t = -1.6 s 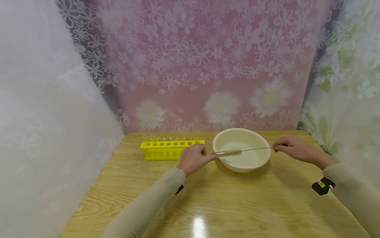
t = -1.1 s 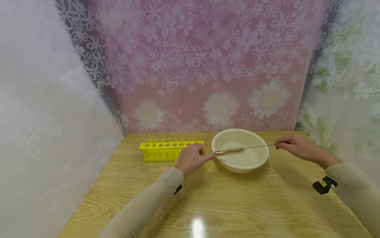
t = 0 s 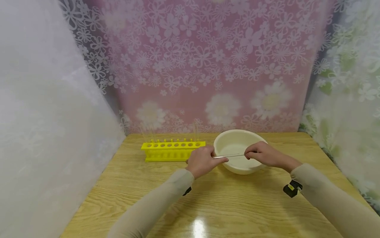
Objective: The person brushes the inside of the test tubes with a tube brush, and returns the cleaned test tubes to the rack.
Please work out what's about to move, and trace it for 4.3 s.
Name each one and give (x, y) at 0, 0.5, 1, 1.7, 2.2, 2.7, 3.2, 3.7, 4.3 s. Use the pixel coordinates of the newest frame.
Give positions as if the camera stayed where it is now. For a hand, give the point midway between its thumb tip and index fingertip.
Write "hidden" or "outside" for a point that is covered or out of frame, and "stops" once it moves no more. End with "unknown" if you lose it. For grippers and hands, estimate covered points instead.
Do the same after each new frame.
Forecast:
wire test tube brush with tan bristles: (222, 157) (226, 156) (239, 152) (247, 150) (234, 155) (221, 158) (246, 152) (269, 146) (273, 147)
clear glass test tube: (213, 157) (215, 157) (208, 156) (204, 157) (208, 158) (211, 159) (208, 156) (196, 154) (203, 154)
left hand: (225, 160) (227, 160) (221, 160) (214, 159) (219, 161) (224, 161) (220, 159) (207, 156) (213, 155)
right hand: (248, 156) (253, 155) (265, 152) (276, 147) (262, 152) (248, 157) unknown

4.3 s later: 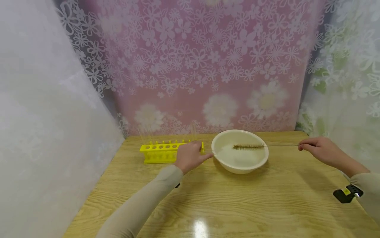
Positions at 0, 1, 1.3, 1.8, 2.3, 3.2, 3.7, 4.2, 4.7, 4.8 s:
wire test tube brush with tan bristles: (270, 146) (270, 151) (270, 151) (270, 152) (269, 151) (266, 152) stops
clear glass test tube: (200, 154) (206, 149) (207, 148) (207, 148) (205, 147) (188, 136) (162, 130) (156, 129) (156, 132) (156, 134)
left hand: (210, 155) (217, 150) (218, 150) (219, 148) (217, 148) (198, 136) (172, 128) (163, 128) (163, 134) (163, 135)
right hand: (302, 145) (299, 146) (299, 147) (299, 147) (298, 146) (293, 146) (292, 146) stops

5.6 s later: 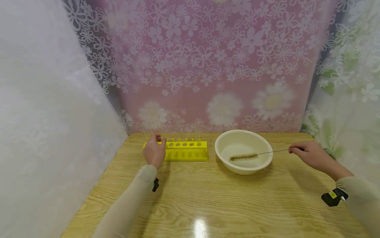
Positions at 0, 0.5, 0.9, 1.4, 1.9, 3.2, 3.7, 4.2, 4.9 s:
left hand: (168, 137) (167, 137) (168, 140) (178, 143) (199, 137) (204, 136) stops

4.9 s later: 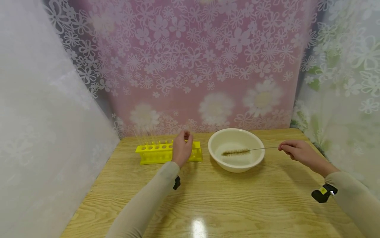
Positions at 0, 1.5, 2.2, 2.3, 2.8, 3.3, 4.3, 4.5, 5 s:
wire test tube brush with tan bristles: (257, 149) (260, 140) (259, 141) (259, 142) (257, 142) (246, 145) (218, 153) stops
clear glass test tube: (191, 134) (196, 149) (199, 152) (199, 152) (202, 152) (207, 153) (212, 155) stops
left hand: (196, 134) (206, 149) (209, 152) (209, 152) (212, 153) (216, 154) (223, 156) stops
right hand: (283, 146) (288, 139) (287, 139) (287, 140) (285, 139) (274, 142) (243, 151) (242, 151) (246, 152)

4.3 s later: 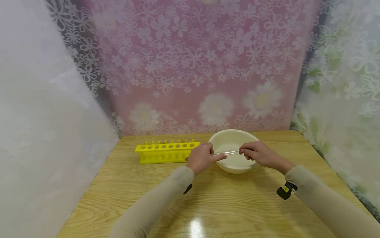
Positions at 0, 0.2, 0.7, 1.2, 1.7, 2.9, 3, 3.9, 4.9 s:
right hand: (243, 152) (243, 152) (247, 153) (247, 157) (247, 154) (250, 157) stops

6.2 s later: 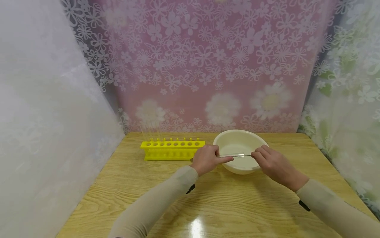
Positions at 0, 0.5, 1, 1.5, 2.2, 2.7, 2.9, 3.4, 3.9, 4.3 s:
wire test tube brush with tan bristles: (227, 157) (227, 158) (227, 159) (227, 158) (225, 158) (224, 159) (224, 159) (242, 158) (256, 154) (247, 155)
clear glass test tube: (217, 157) (216, 158) (216, 159) (216, 159) (215, 158) (214, 158) (213, 159) (205, 157) (202, 157) (207, 157)
left hand: (229, 160) (228, 161) (228, 162) (228, 161) (227, 160) (226, 162) (225, 162) (215, 160) (212, 159) (217, 160)
right hand: (256, 157) (256, 160) (255, 159) (256, 158) (254, 162) (252, 164) (253, 164) (272, 159) (287, 155) (277, 154)

